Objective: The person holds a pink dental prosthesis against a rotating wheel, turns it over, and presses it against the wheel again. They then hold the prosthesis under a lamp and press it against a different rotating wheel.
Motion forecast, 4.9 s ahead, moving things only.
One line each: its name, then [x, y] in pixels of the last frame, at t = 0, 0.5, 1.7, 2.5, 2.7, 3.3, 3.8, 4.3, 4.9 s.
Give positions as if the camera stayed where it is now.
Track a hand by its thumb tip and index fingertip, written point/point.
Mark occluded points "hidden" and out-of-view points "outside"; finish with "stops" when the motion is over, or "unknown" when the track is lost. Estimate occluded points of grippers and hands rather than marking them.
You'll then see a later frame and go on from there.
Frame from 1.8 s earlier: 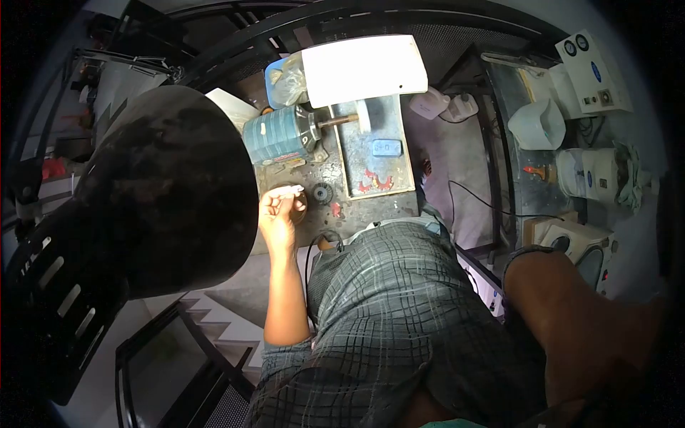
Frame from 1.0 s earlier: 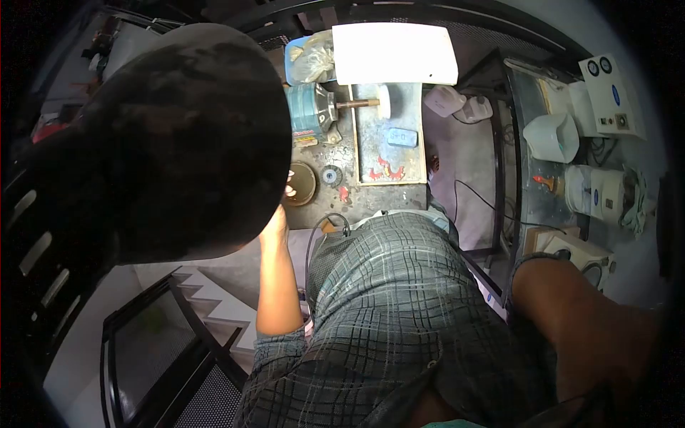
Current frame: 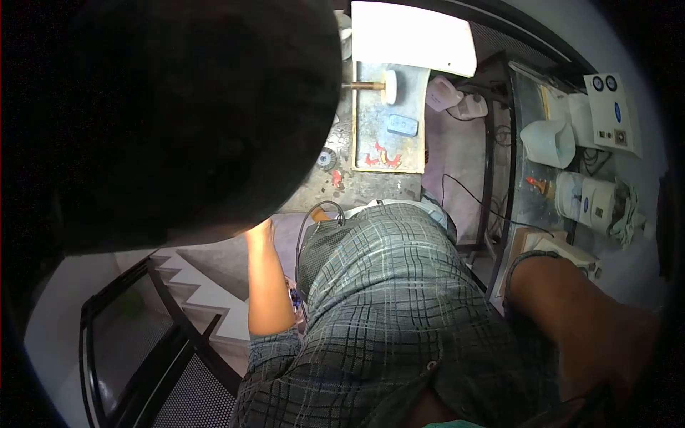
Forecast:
pink dental prosthesis: hidden hidden [298, 157] [367, 149] [358, 149] [341, 150] [364, 140] [370, 134] [372, 139]
left hand: [256, 177]/[256, 173] [262, 169]/[264, 164] [301, 155]/[302, 151] [355, 147]/[360, 143] [347, 147]/[350, 145] [338, 150]/[341, 150] [360, 136]/[362, 136] [361, 133]/[366, 132] [369, 135]/[371, 134]

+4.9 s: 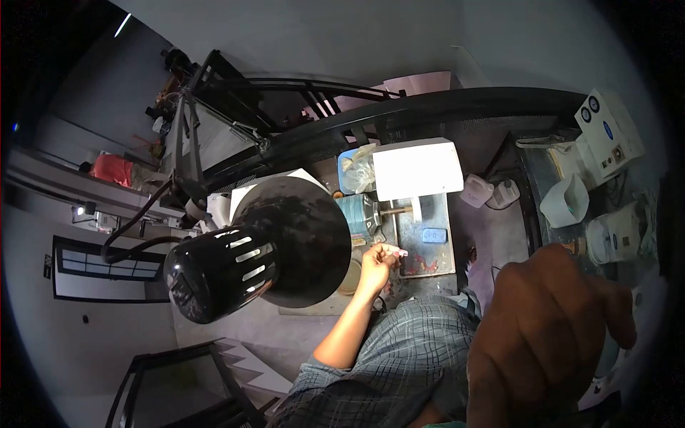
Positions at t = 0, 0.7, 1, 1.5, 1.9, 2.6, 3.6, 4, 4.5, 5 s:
pink dental prosthesis: [399, 253] [408, 247] [422, 238] [415, 225] stops
left hand: [397, 250]/[398, 249] [402, 247]/[406, 244] [417, 233]/[419, 233] [414, 223]/[416, 223] stops
right hand: [617, 342]/[583, 394] [423, 249]/[423, 246] [424, 232]/[423, 234] [421, 222]/[418, 227] stops

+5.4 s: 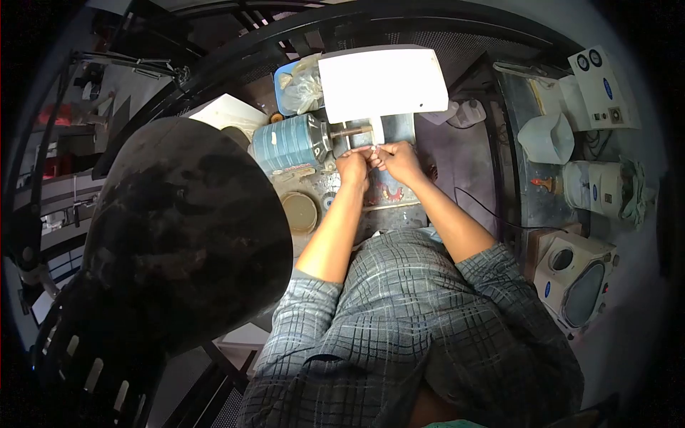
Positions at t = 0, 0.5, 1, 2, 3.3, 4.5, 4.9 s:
pink dental prosthesis: [372, 149] [356, 180] [347, 224] [361, 190] [381, 148] stops
left hand: [367, 146]/[369, 144] [355, 184]/[350, 177] [343, 233]/[336, 221] [356, 191]/[356, 181] [374, 144]/[375, 143] stops
right hand: [377, 147]/[373, 151] [375, 184]/[367, 171] [367, 234]/[360, 217] [372, 199]/[370, 188] [388, 144]/[385, 142] stops

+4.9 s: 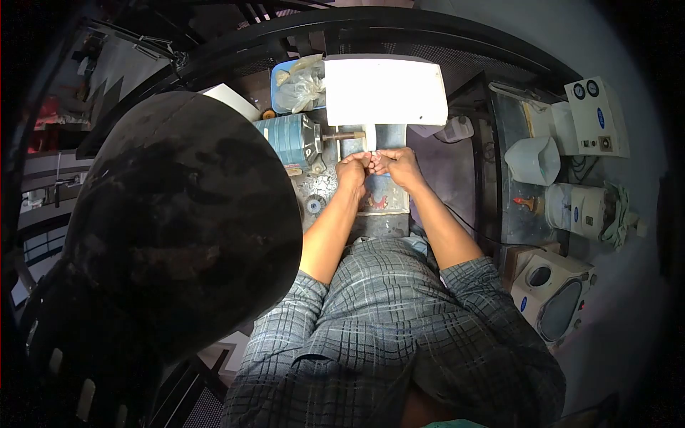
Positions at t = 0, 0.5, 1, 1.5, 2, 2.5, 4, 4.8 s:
pink dental prosthesis: [374, 155] [373, 155] [373, 155] [368, 156] [356, 192] [335, 207] hidden hidden
blue polishing compound bar: [383, 174] [383, 174] [383, 174] [383, 174] [383, 174] [383, 174] [376, 159] [379, 155]
left hand: [368, 151]/[371, 151] [366, 150]/[369, 151] [368, 150]/[370, 151] [362, 153]/[365, 153] [349, 191]/[353, 191] [336, 204]/[339, 201] [329, 222]/[332, 218] [328, 223]/[334, 217]
right hand: [378, 153]/[374, 152] [378, 153]/[374, 151] [379, 154]/[376, 150] [376, 156]/[372, 153] [375, 197]/[368, 186] [372, 194]/[372, 187] [371, 166]/[390, 151] [370, 158]/[391, 147]

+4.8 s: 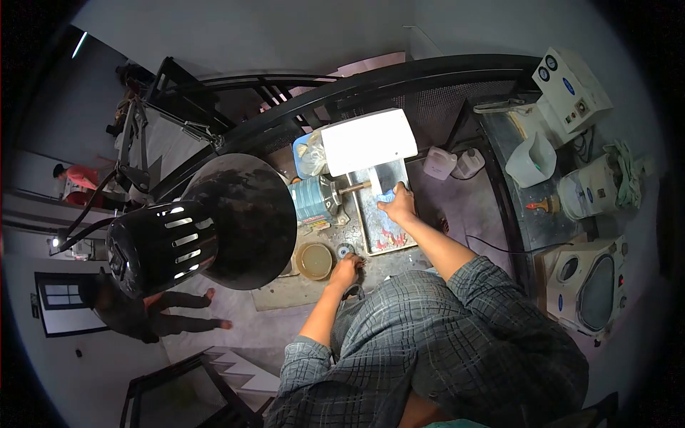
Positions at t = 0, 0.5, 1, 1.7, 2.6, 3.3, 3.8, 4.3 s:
blue polishing compound bar: [386, 197] [391, 212] [398, 213] stops
left hand: [356, 265]/[361, 259] [348, 250]/[350, 249] [351, 238]/[355, 241] [298, 265]/[297, 263] [310, 272]/[305, 264] stops
right hand: [379, 201]/[395, 188] [396, 215]/[391, 200] [364, 237]/[358, 230] [313, 247]/[307, 241] [314, 260]/[316, 256] stops

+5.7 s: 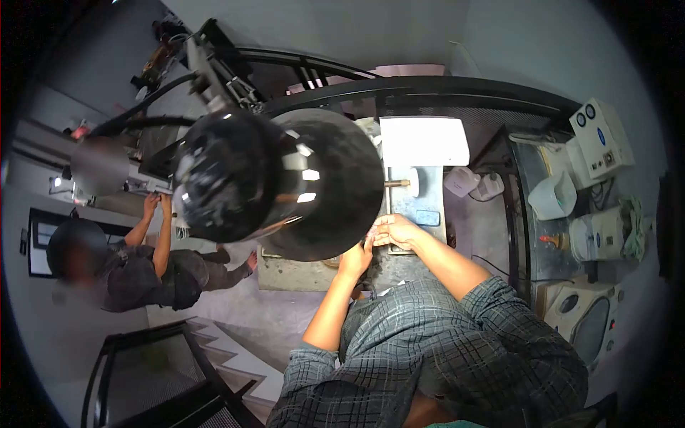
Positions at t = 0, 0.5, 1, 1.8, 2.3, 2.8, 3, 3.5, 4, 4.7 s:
pink dental prosthesis: [370, 234] [386, 229] [402, 218] [401, 218] [400, 219] [409, 207] [413, 200] [411, 201] [408, 201] [414, 203]
left hand: [370, 234]/[366, 225] [389, 227]/[384, 223] [404, 215]/[399, 215] [384, 255]/[381, 250] [399, 216]/[401, 214] [405, 201]/[406, 202] [408, 196]/[409, 196] [406, 197]/[408, 195] [402, 193]/[406, 194] [409, 197]/[412, 195]
right hand: [376, 224]/[369, 225] [404, 218]/[402, 217] [427, 210]/[426, 206] [403, 231]/[401, 226] [406, 215]/[405, 210] [412, 204]/[410, 206] [417, 198]/[413, 200] [414, 197]/[411, 202] [413, 196]/[410, 199] [418, 195]/[414, 198]

